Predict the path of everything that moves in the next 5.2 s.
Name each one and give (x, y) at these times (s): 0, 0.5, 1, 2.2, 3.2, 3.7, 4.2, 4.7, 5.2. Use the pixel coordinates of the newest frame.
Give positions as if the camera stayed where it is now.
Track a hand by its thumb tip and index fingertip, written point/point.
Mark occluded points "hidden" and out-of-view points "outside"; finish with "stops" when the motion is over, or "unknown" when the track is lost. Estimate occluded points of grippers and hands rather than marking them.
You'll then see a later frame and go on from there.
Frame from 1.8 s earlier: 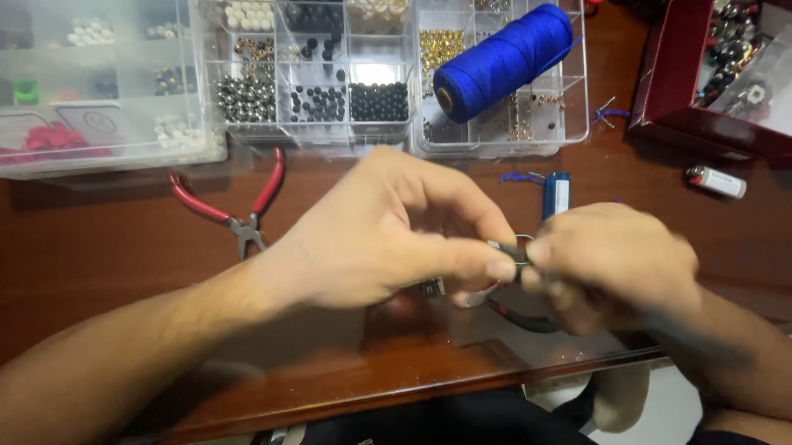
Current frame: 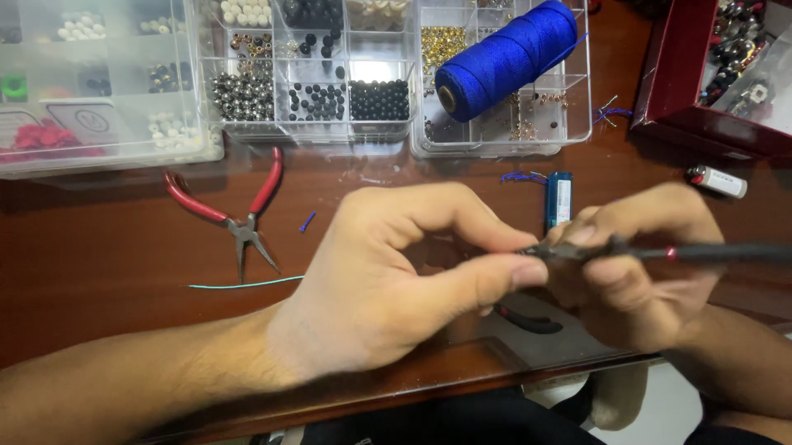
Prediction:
black-handled round-nose pliers: (619, 252) (640, 253) (602, 248) (586, 253) (603, 233) (588, 241) (594, 206) (571, 192) (592, 210)
small dark square charm: (526, 251) (497, 219) (493, 228) (518, 236) hidden hidden hidden hidden hidden
left hand: (532, 274)/(522, 257) (511, 242)/(479, 228) (520, 265)/(503, 209) (513, 246)/(517, 233) (516, 249)/(521, 228) (520, 260)/(525, 240) (511, 232)/(518, 220) (495, 219)/(493, 210) (522, 231)/(529, 215)
right hand: (607, 259)/(586, 240) (618, 257)/(607, 247) (572, 246)/(591, 266) (554, 256)/(570, 269) (574, 244)/(571, 231) (556, 253)/(541, 246) (575, 217)/(564, 213) (551, 204)/(543, 205) (564, 222)/(558, 209)

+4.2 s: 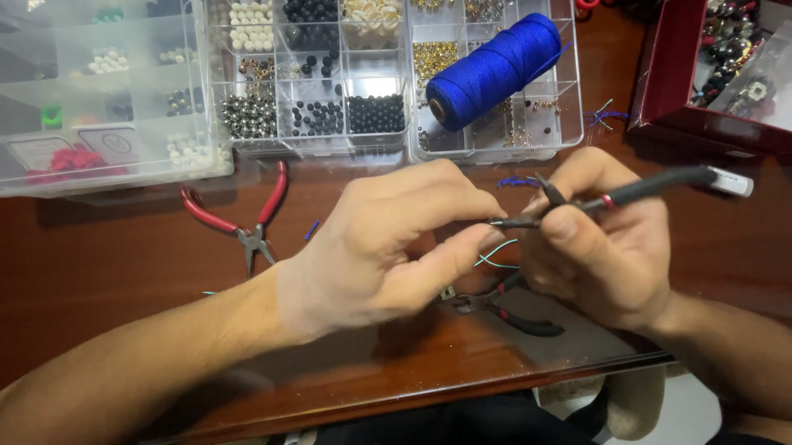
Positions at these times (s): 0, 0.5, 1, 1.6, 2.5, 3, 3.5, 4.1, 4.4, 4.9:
black-handled round-nose pliers: (575, 210) (556, 197) (576, 214) (551, 194) (557, 206) (576, 302) (539, 217) (546, 190) (652, 163) (657, 44)
small dark square charm: hidden hidden hidden hidden hidden hidden hidden hidden (461, 156) (474, 197)
left hand: (492, 236)/(500, 225) (479, 225)/(478, 216) (500, 235)/(507, 220) (492, 230)/(497, 202) (486, 241)/(502, 211) (505, 305)/(502, 303) (483, 251)/(479, 247) (477, 214)/(492, 195) (459, 173)/(459, 169) (471, 197)/(481, 200)
right hand: (556, 221)/(549, 218) (536, 209)/(530, 210) (548, 226)/(545, 214) (540, 202)/(523, 211) (538, 213)/(539, 212) (523, 295)/(522, 269) (516, 226)/(518, 223) (535, 193)/(526, 200) (636, 169)/(605, 175) (638, 66)/(634, 31)

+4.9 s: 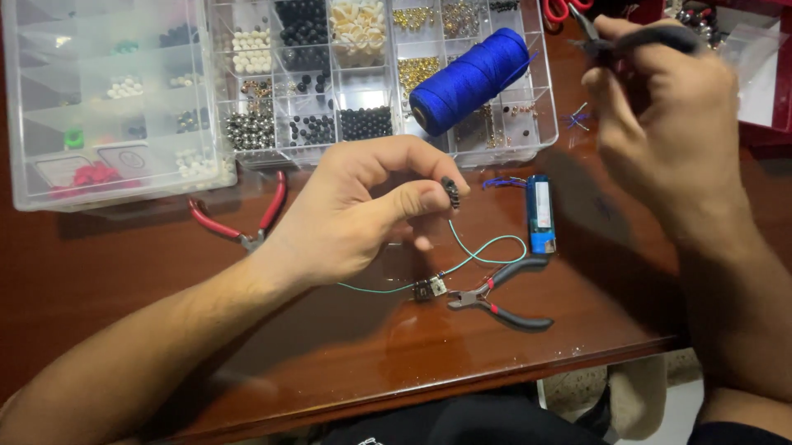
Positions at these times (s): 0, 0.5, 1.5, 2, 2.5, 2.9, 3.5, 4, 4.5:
black-handled round-nose pliers: (613, 51) (581, 66) (522, 82) stops
small dark square charm: (450, 192) (425, 266) (437, 176) (393, 267) (411, 186) (410, 174) (429, 184) (438, 195) (454, 214)
teal cord strung with square charms: (439, 278) (439, 278) (439, 278) (439, 278) (438, 280) (416, 277) (423, 280) (425, 278) (434, 273)
left hand: (447, 191)/(458, 194) (427, 270)/(434, 272) (428, 186)/(433, 184) (394, 269)/(402, 269) (406, 186)/(403, 183) (405, 175)/(398, 177) (424, 186)/(423, 188) (435, 193)/(435, 201) (452, 213)/(454, 217)
right hand: (600, 70)/(593, 40) (589, 79)/(582, 62) (526, 125)/(544, 94) (450, 252)/(465, 241) (469, 241)/(484, 232) (546, 247)/(553, 223) (666, 264)/(670, 271) (501, 227)/(495, 188) (519, 217)/(521, 207)

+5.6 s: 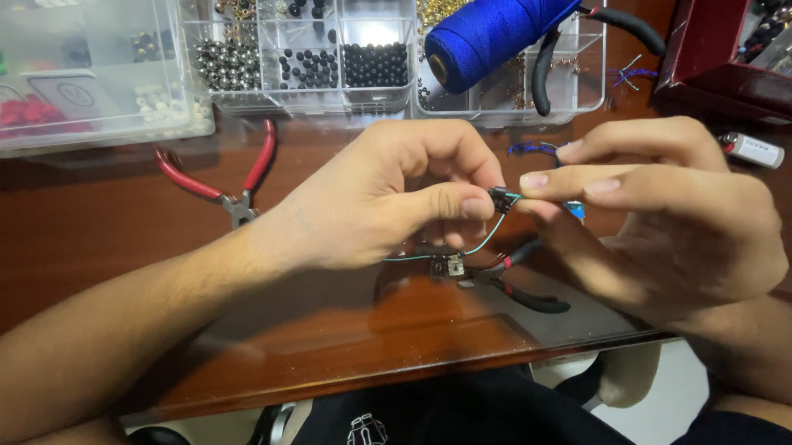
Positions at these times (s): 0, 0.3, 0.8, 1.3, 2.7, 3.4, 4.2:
small dark square charm: (502, 199) (502, 195) (495, 194) (487, 187) (462, 261) (469, 262) (469, 262)
teal cord strung with square charms: (458, 256) (439, 261) (419, 273) (419, 292) (438, 285) (459, 266) (452, 273)
black-handled wire cutters: (500, 277) (500, 277) (500, 277) (500, 277) (500, 277) (517, 279) (452, 323)
left hand: (494, 201)/(494, 203) (492, 196)/(494, 202) (496, 206)/(484, 208) (488, 176)/(469, 177) (485, 242)/(489, 246) outside/(510, 369) (478, 389)/(465, 384)
right hand: (532, 202)/(596, 181) (526, 203)/(579, 174) (503, 195)/(537, 167) (505, 198)/(544, 129) (729, 130)/(709, 115) (640, 84)/(624, 80) (636, 94)/(599, 92)

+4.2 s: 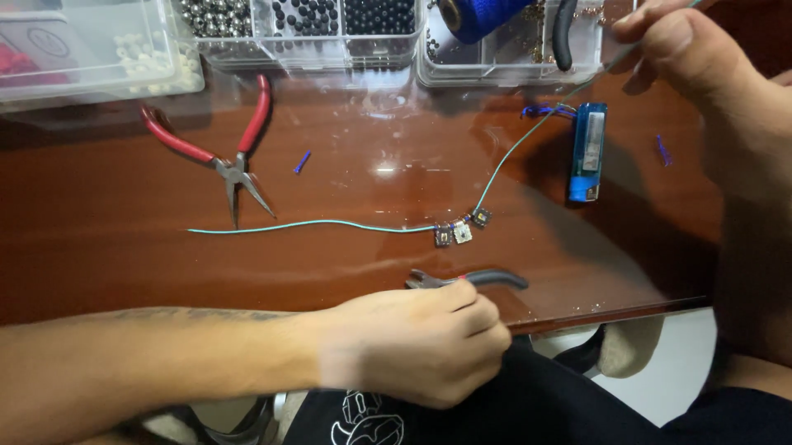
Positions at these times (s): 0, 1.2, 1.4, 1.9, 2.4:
teal cord strung with square charms: (465, 222) (473, 235) (474, 237) (482, 223) (464, 239)
black-handled wire cutters: (458, 284) (355, 142) stops
left hand: (485, 349)/(471, 346) (461, 297)/(468, 226) (451, 292)/(469, 222) (448, 285)/(464, 220) (457, 279)/(477, 249)
right hand: (678, 24)/(632, 29) (690, 145)/(657, 152) (680, 154)/(678, 195) (703, 167)/(691, 205) (665, 194)/(650, 222)

